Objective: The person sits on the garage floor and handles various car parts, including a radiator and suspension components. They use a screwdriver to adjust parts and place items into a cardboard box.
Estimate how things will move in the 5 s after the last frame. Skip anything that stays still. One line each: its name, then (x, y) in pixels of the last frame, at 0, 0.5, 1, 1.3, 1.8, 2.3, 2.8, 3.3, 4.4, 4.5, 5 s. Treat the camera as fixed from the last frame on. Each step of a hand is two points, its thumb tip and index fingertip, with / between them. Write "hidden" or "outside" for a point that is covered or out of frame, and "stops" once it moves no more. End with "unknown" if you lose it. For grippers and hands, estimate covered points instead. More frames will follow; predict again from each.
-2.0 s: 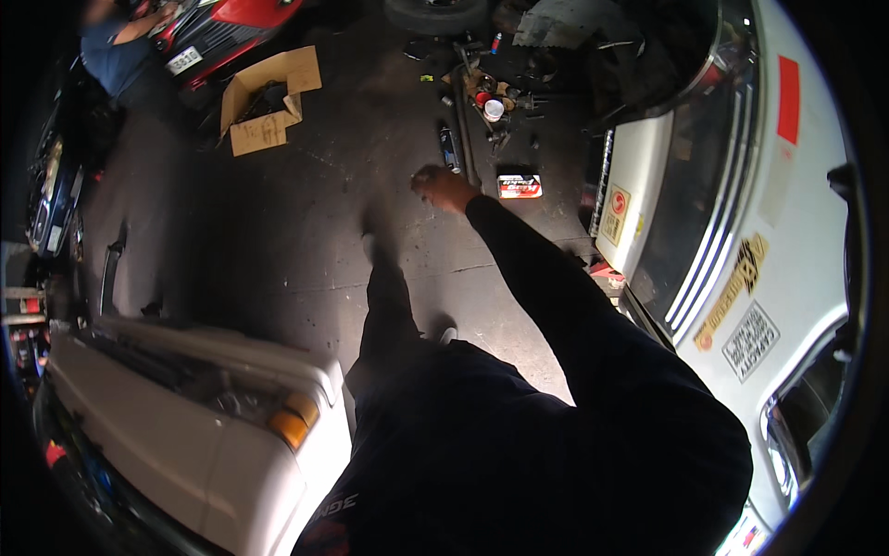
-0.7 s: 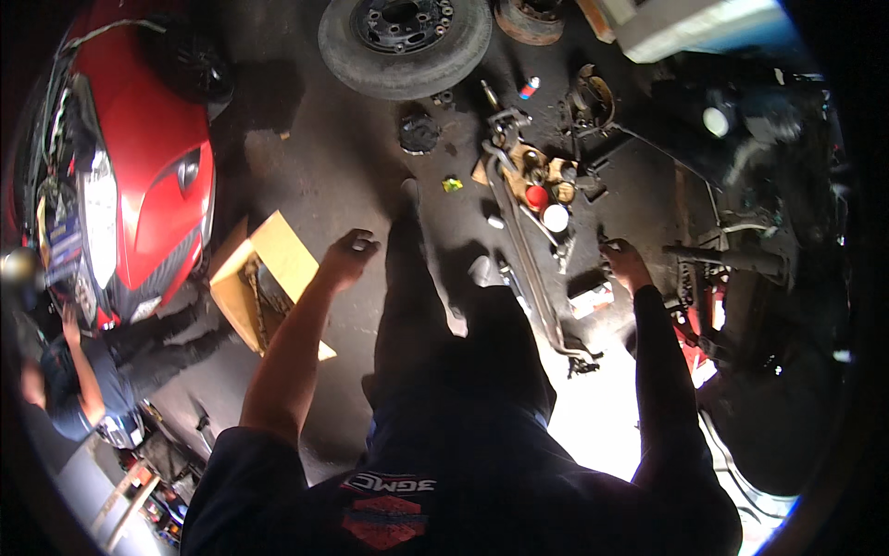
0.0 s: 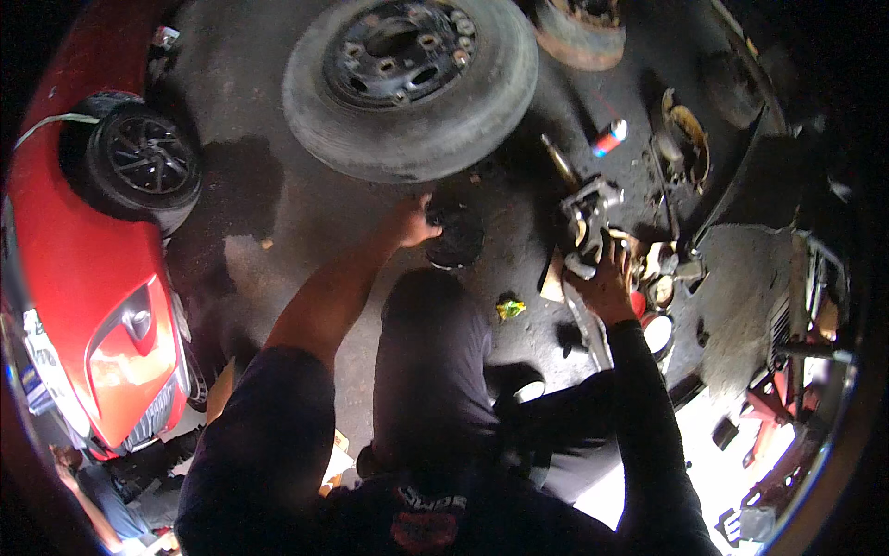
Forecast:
bunch of metal sleeves and bushings: (482, 170) (482, 170) (482, 170) (482, 170) (480, 164) (480, 165) (488, 165) (521, 167) (597, 201) (601, 203) (601, 187)
crumpled black and brown paper wrapper: (454, 242) (433, 247) (440, 288) (500, 190) stops
left hand: (442, 230)/(425, 196) (426, 269)/(431, 242) (456, 263)/(442, 234) (443, 268)/(433, 245) (471, 192)/(482, 169) (467, 182)/(481, 167) (456, 235)/(452, 201) (567, 159)/(527, 115) (635, 212)/(579, 154) (638, 213)/(581, 151) (630, 206)/(571, 143)
right hand: (571, 273)/(606, 232) (569, 276)/(605, 242) (576, 273)/(599, 240) (573, 273)/(601, 243) (568, 275)/(599, 249) (561, 274)/(592, 240) (554, 269)/(578, 239) (584, 254)/(606, 229) (699, 329)/(707, 331) (698, 334)/(706, 339) (691, 327)/(695, 336)

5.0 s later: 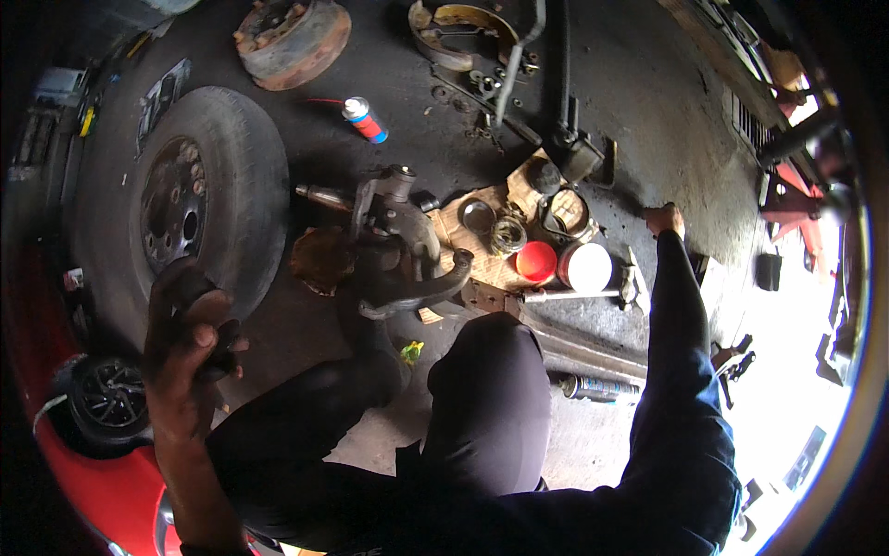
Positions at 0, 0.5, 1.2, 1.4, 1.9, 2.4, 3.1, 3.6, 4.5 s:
bunch of metal sleeves and bushings: (201, 309) (153, 308) (124, 287) (86, 306) (174, 393) outside (138, 461) outside outside
grey flanged metal sleeve: (653, 217) (522, 108) (475, 98) (468, 102) (161, 480) hidden hidden (273, 516) (388, 482)
left hand: (200, 327)/(191, 267) (180, 335)/(159, 269) (188, 334)/(163, 275) (189, 318)/(176, 260) (203, 210)/(252, 186) (168, 164)/(222, 99) (145, 294)/(155, 276) (251, 343)/(286, 330) (286, 343)/(375, 308)
right hand: (646, 210)/(659, 213) (510, 114)/(526, 104) (471, 105)/(486, 85) (467, 107)/(477, 97) (300, 354)/(265, 269) unknown

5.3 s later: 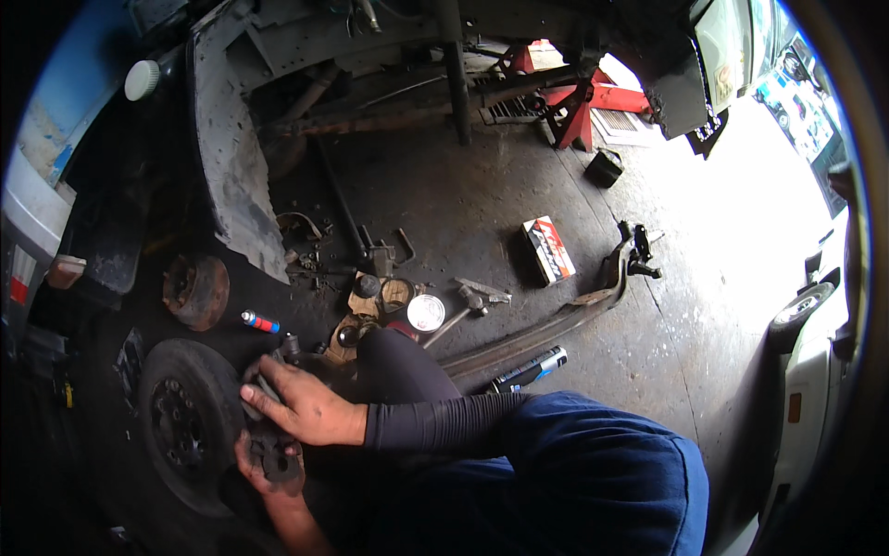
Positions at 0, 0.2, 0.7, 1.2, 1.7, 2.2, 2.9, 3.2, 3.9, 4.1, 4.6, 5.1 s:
bunch of metal sleeves and bushings: (275, 456) (278, 465) (284, 478) (281, 494) (243, 498) (236, 521) (233, 535) (236, 541) (237, 541) (241, 542) outside outside
grey flanged metal sleeve: (261, 389) (267, 388) (276, 423) (252, 438) (230, 450) (218, 486) (216, 503) (218, 509) (216, 507) (219, 512) (222, 539) (235, 548)
tub with white lid: (425, 313) (425, 313) (425, 313) (425, 313) (425, 313) (434, 297) (434, 282) stops
left hand: (232, 442)/(247, 412) (239, 457)/(263, 431) (256, 479)/(285, 441) (249, 496)/(280, 467) (226, 531)/(247, 480) (223, 546)/(221, 501) outside/(226, 530) outside/(230, 535) outside/(219, 529) outside/(214, 527) outside outside
right hand: (250, 395)/(258, 377) (256, 389)/(263, 368) (263, 407)/(285, 395) (260, 433)/(270, 404) (350, 322)/(366, 294) (434, 310)/(445, 269) (386, 329)/(386, 305) (326, 390)/(331, 375) (310, 410)/(319, 386) (314, 406)/(317, 388) (326, 378)/(308, 383) (319, 399)/(311, 391)

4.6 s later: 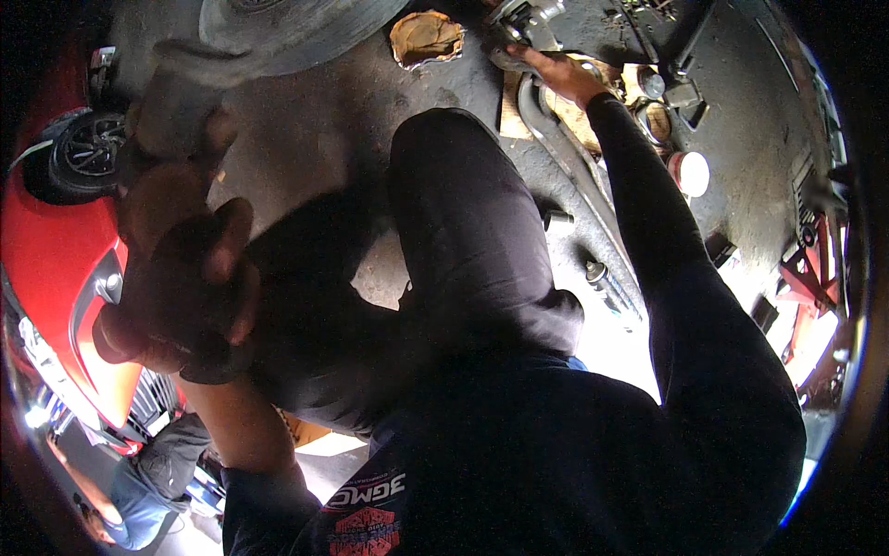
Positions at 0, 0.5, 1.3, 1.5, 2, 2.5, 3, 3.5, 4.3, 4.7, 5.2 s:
bunch of metal sleeves and bushings: (174, 229) (185, 232) (224, 174) (232, 169) (281, 154) (312, 163) (299, 224) (275, 214) (348, 143) (320, 180) (342, 188)
grey flanged metal sleeve: (185, 100) (188, 134) (252, 88) (265, 87) (322, 83) (344, 105) (328, 159) (317, 144) (399, 95) (355, 116) (386, 126)
steering knuckle with spindle: (525, 28) (507, 39) (450, 97) stops
tub with white lid: (689, 172) (689, 172) (689, 172) (688, 163) (684, 171) (681, 274) (626, 308) (583, 330) (645, 338) (655, 239) (651, 246)
black spray can: (608, 288) (608, 288) (608, 288) (608, 288) (608, 288) (608, 288) (608, 288) (608, 288) (608, 288) (608, 288) (602, 309)
left hand: (94, 317)/(158, 171) (151, 241)/(249, 225) (175, 239)/(257, 168) (163, 220)/(245, 173) (222, 185)/(281, 112) (287, 216)/(343, 89) (277, 296)/(346, 190) (212, 241)/(307, 188) (282, 168)/(357, 133) (277, 234)/(340, 188) (301, 246)/(361, 192)
right hand: (532, 68)/(509, 48) (513, 73)/(510, 56) (610, 104)/(636, 101) (670, 152)/(705, 156) (672, 159)/(715, 180) (656, 241)/(686, 248) (579, 307)/(581, 317) (566, 311)/(588, 337) (630, 317)/(661, 352) (634, 235)/(678, 243) (578, 299)/(589, 319)

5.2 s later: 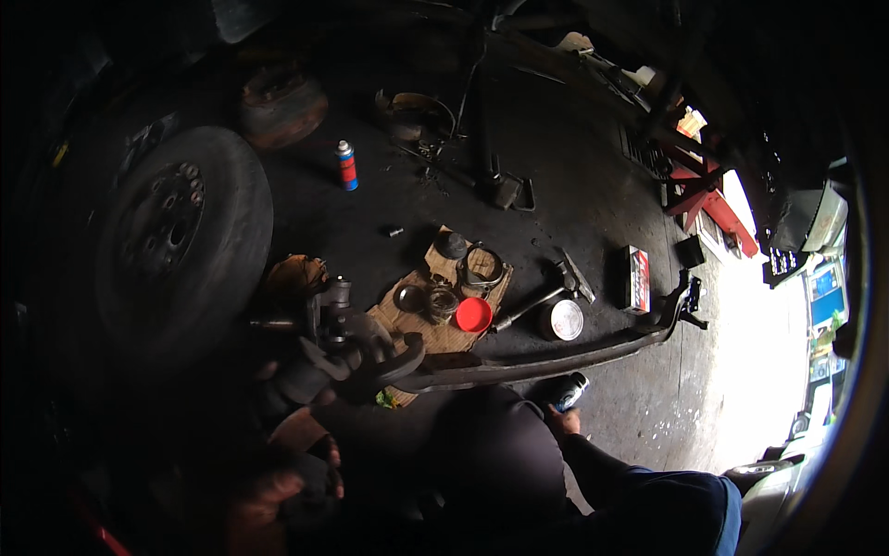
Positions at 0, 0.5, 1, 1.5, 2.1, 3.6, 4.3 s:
bunch of metal sleeves and bushings: (299, 434) (279, 455) (296, 476) hidden hidden hidden hidden
grey flanged metal sleeve: (306, 373) (283, 390) (304, 431) hidden hidden hidden hidden
black spray can: (567, 393) (581, 367) (514, 329) (514, 329) hidden hidden hidden
left hand: (292, 489)/(314, 432) (300, 486)/(313, 417) (305, 475)/(317, 441) unknown
right hand: (546, 406)/(569, 410) (588, 352)/(588, 359) (582, 349)/(585, 347) (685, 453)/(697, 429) (509, 400)/(501, 413) (86, 121)/(89, 133) (59, 116)/(63, 118)

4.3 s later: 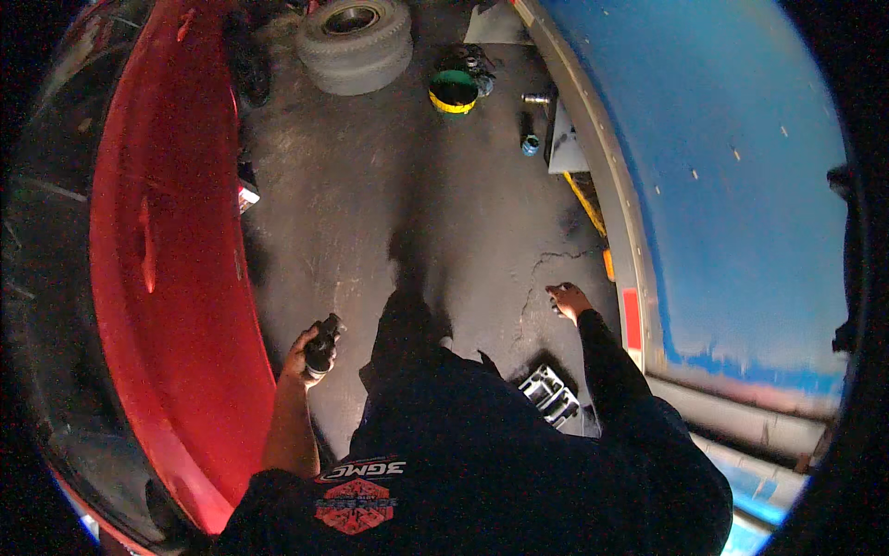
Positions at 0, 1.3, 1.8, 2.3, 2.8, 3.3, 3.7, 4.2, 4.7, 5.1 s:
bunch of metal sleeves and bushings: (322, 346) (441, 182) (411, 147) (369, 101) (556, 244) (534, 507) outside outside outside outside
grey flanged metal sleeve: (332, 325) hidden hidden hidden (577, 282) (525, 527) outside outside outside outside
small blue can: (531, 143) (536, 154) (509, 201) (458, 285) (372, 415) (352, 482) (341, 487) (362, 523) outside hidden
left hand: (312, 327)/(330, 327) (391, 159)/(392, 180) (371, 156)/(375, 175) (391, 88)/(400, 109) (579, 211)/(568, 254) (560, 511)/(541, 513) outside outside outside outside
right hand: (546, 298)/(544, 292) (528, 162)/(533, 147) (513, 205)/(521, 199) (469, 316)/(489, 328) (368, 410)/(366, 418) (362, 472)/(345, 469) (357, 484)/(342, 473) (373, 524)/(365, 512) outside outside

